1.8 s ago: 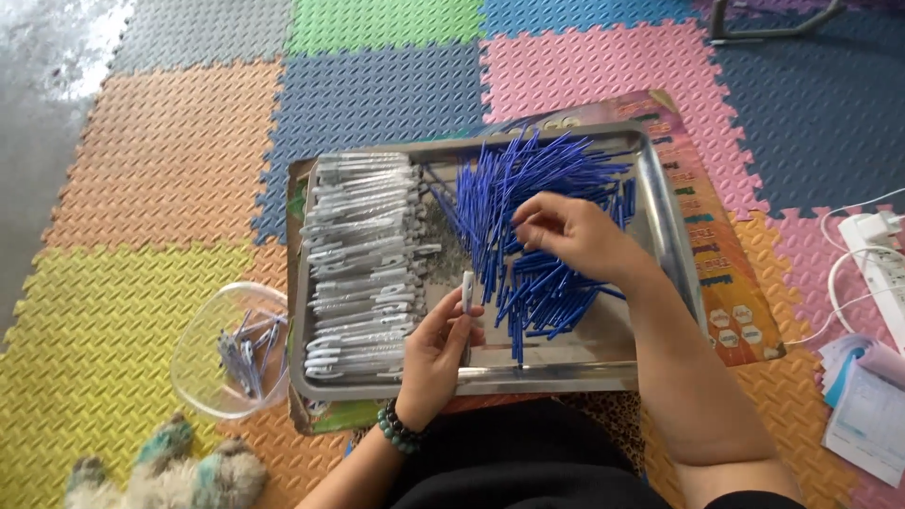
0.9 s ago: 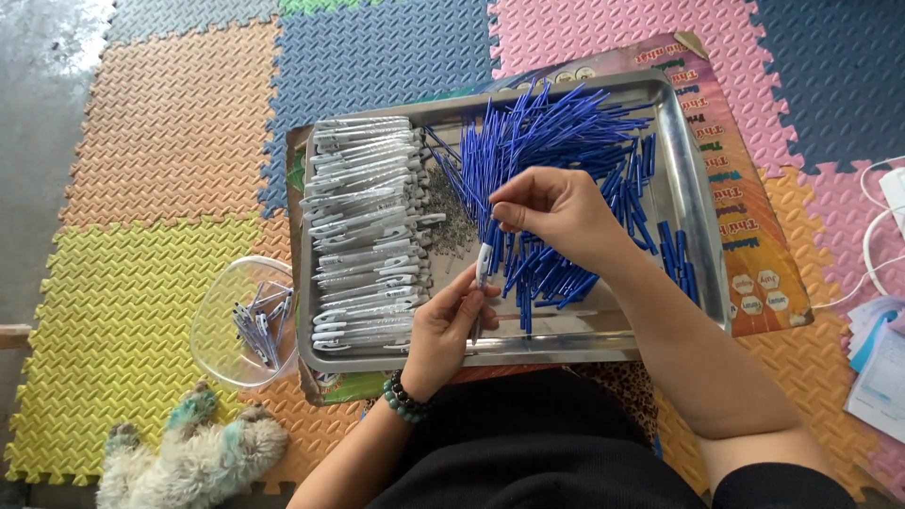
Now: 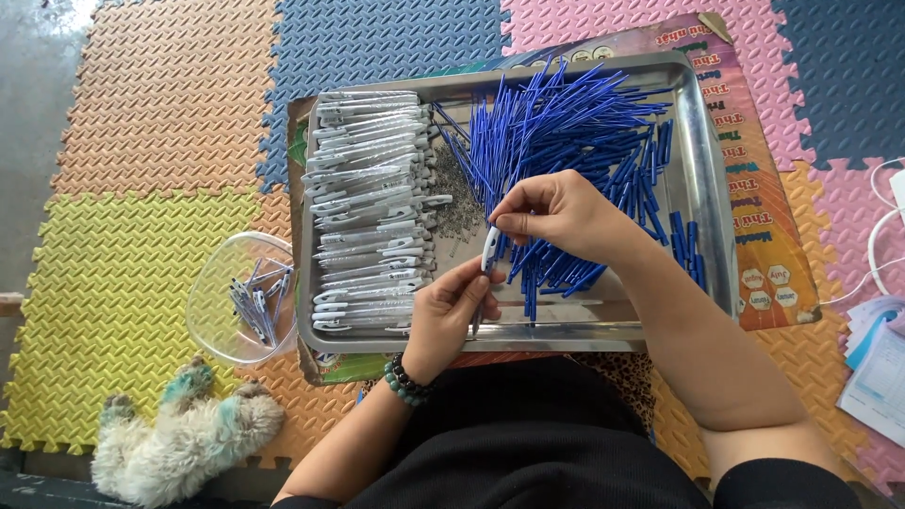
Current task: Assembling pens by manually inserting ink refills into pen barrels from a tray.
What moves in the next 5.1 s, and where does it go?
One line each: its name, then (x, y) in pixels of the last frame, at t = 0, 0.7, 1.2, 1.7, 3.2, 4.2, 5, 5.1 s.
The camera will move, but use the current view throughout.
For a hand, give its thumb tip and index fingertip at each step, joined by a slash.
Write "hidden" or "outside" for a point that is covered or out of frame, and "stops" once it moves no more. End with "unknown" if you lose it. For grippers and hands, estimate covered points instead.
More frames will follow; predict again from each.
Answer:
white and clear pen barrel: (485, 267) (220, 251) hidden hidden hidden hidden hidden hidden
white and clear pen barrel: hidden hidden hidden hidden (444, 235) (484, 250) (491, 251) (493, 252)
left hand: (480, 280)/(486, 254) (225, 276)/(209, 254) (248, 279)/(244, 262) (373, 296)/(378, 287) (417, 243)/(413, 243) (486, 288)/(488, 258) (484, 290)/(487, 242) (483, 290)/(488, 244)
right hand: (501, 223)/(496, 225) (474, 233)/(479, 230) (450, 250)/(458, 246) (469, 244)/(469, 250) (507, 206)/(511, 200) (491, 185)/(490, 170) (567, 128)/(561, 129) (570, 124)/(562, 125)

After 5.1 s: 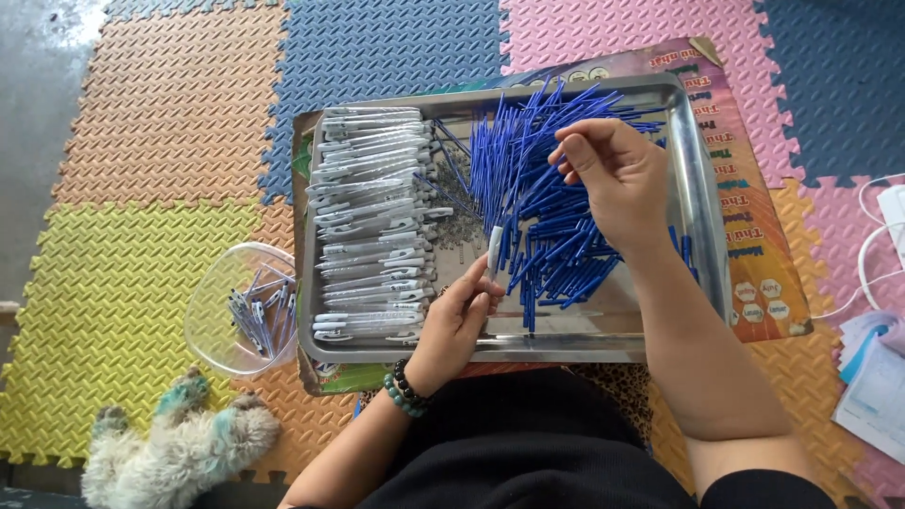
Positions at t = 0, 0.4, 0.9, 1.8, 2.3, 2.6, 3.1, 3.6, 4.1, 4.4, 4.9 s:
right hand: (569, 136)/(561, 137) (548, 155)/(548, 134) (556, 149)/(559, 139) (533, 191)/(534, 189) (536, 200)/(532, 198) (541, 195)/(533, 195) (526, 196)/(522, 187) (518, 200)/(521, 188) (510, 203)/(507, 201) (510, 213)/(509, 211) (504, 217)/(509, 219)

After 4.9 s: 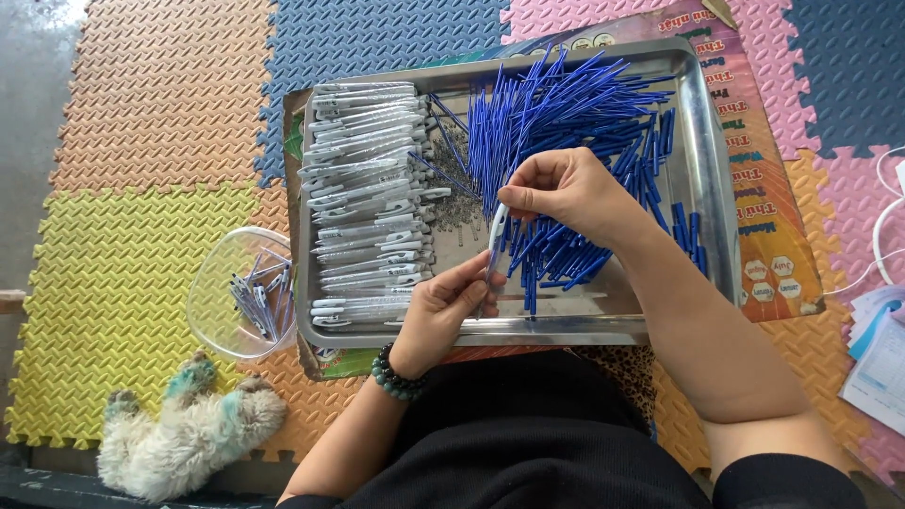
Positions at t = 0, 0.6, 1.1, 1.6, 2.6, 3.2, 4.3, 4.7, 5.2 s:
white and clear pen barrel: (493, 250) (497, 255) (495, 255) (281, 202) hidden hidden hidden hidden hidden
white and clear pen barrel: hidden hidden hidden hidden hidden hidden (437, 249) (128, 260) (366, 247)
left hand: (482, 285)/(487, 250) (484, 288)/(489, 252) (483, 289)/(487, 252) (296, 262)/(289, 230) (365, 314)/(373, 308) (361, 301)/(374, 285) (413, 265)/(406, 264) (120, 299)/(109, 310) (357, 277)/(346, 261)
right hand: (505, 196)/(510, 198) (506, 198)/(515, 202) (499, 195)/(515, 203) (493, 218)/(501, 216) (489, 210)/(479, 207) (506, 181)/(496, 173) (495, 195)/(499, 184) (510, 207)/(509, 191) (438, 274)/(413, 186)

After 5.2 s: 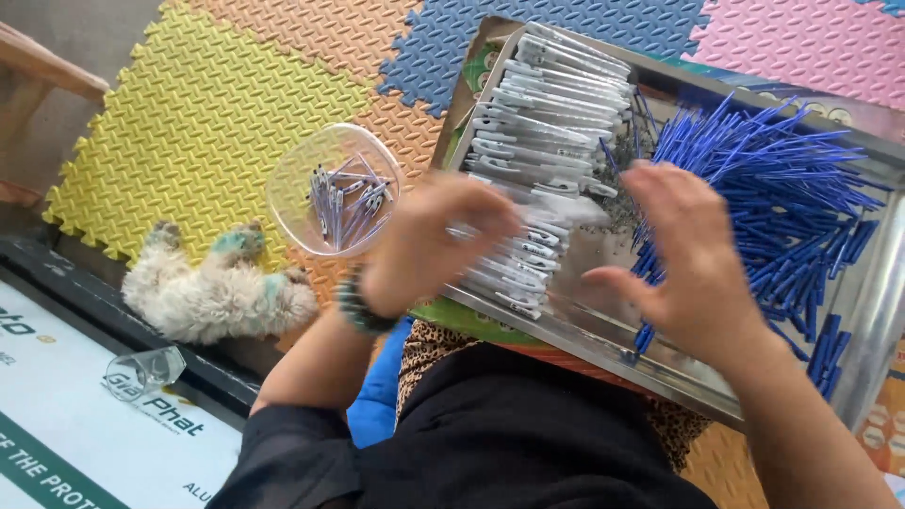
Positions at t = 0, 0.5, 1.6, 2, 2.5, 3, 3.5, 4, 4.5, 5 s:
white and clear pen barrel: (544, 212) (629, 270) (644, 284) (644, 284) (644, 284) (644, 284) (644, 284) (591, 287) (569, 245) (634, 272)
clear plastic container: (334, 191) (332, 193) outside outside outside outside outside stops
left hand: (505, 234)/(511, 215) (329, 243)/(336, 248) outside outside (578, 79)/outside (566, 92)/(568, 55) (585, 201)/(600, 187) (582, 294)/(603, 272) (560, 270)/(574, 250) (624, 292)/(635, 257)
right hand: (589, 269)/(627, 172) (654, 291)/(650, 239) outside outside (863, 338)/(821, 323) outside (797, 297)/(795, 288) (621, 284)/(643, 273) (583, 249)/(586, 257) (653, 229)/(659, 213)

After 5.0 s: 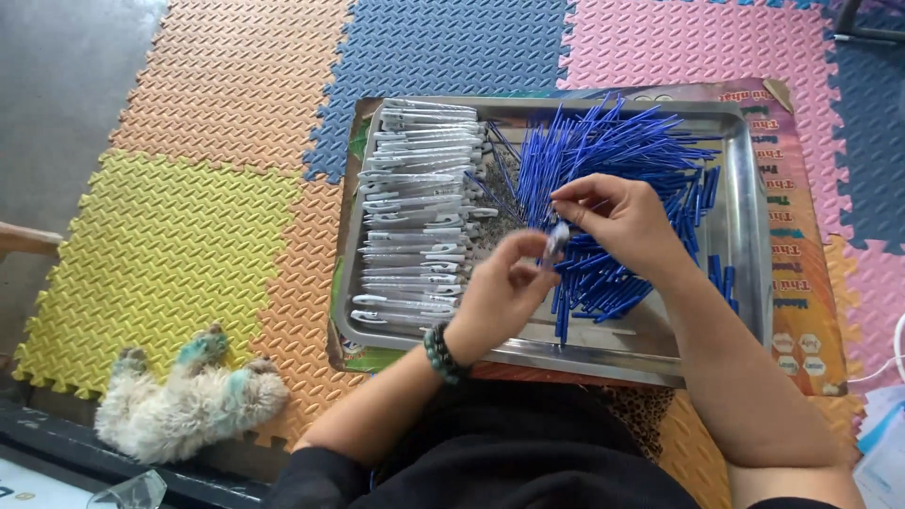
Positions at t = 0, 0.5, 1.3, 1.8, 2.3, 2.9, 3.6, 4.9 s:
white and clear pen barrel: (552, 250) (553, 224) (537, 210) (503, 205) (335, 149) (211, 279) (237, 275) (531, 260)
clear plastic container: outside outside outside (851, 176) outside (203, 204) (282, 283) (295, 279)
left hand: (549, 270)/(548, 238) (547, 248)/(548, 214) (537, 243)/(519, 168) (506, 225)/(488, 156) (411, 151)/(345, 124) (247, 267)/(210, 277) (241, 267)/(251, 262) (540, 265)/(539, 230)
right hand: (559, 211)/(560, 198) (578, 191)/(589, 179) outside (835, 216)/(854, 211) (843, 25)/(826, 14) (446, 141)/(459, 145) (569, 193)/(559, 151) (570, 258)/(575, 249)

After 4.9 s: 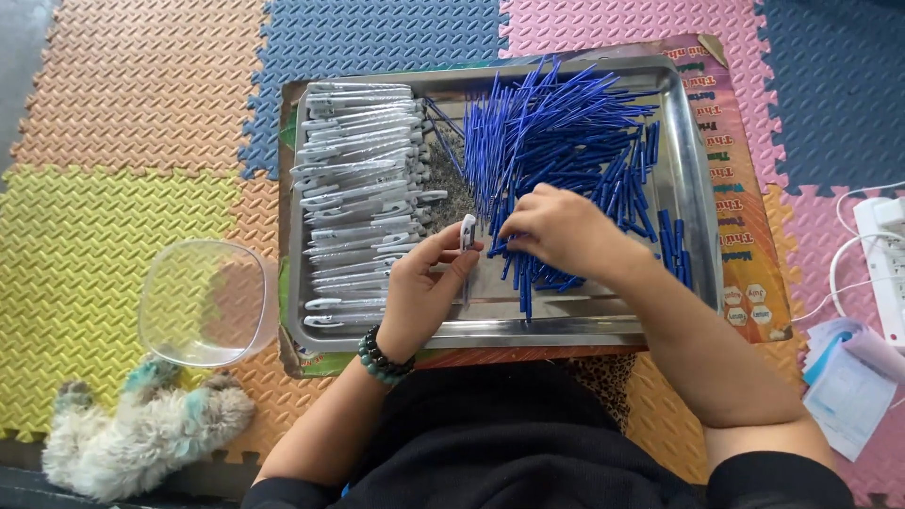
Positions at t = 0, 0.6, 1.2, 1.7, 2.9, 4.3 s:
white and clear pen barrel: (467, 252) (476, 255) (487, 258) (489, 249) (496, 265) (247, 316)
short blue pen plunger: (499, 246) (497, 223) (497, 219) (507, 204) (511, 219) hidden
left hand: (476, 256)/(471, 220) (487, 263)/(482, 229) (492, 270)/(487, 235) (485, 282)/(489, 250) (494, 296)/(496, 271) (285, 306)/(281, 299)
right hand: (508, 245)/(513, 235) (512, 219)/(505, 212) (510, 211)/(505, 202) (517, 192)/(511, 188) (515, 216)/(513, 215) (518, 218)/(519, 210)

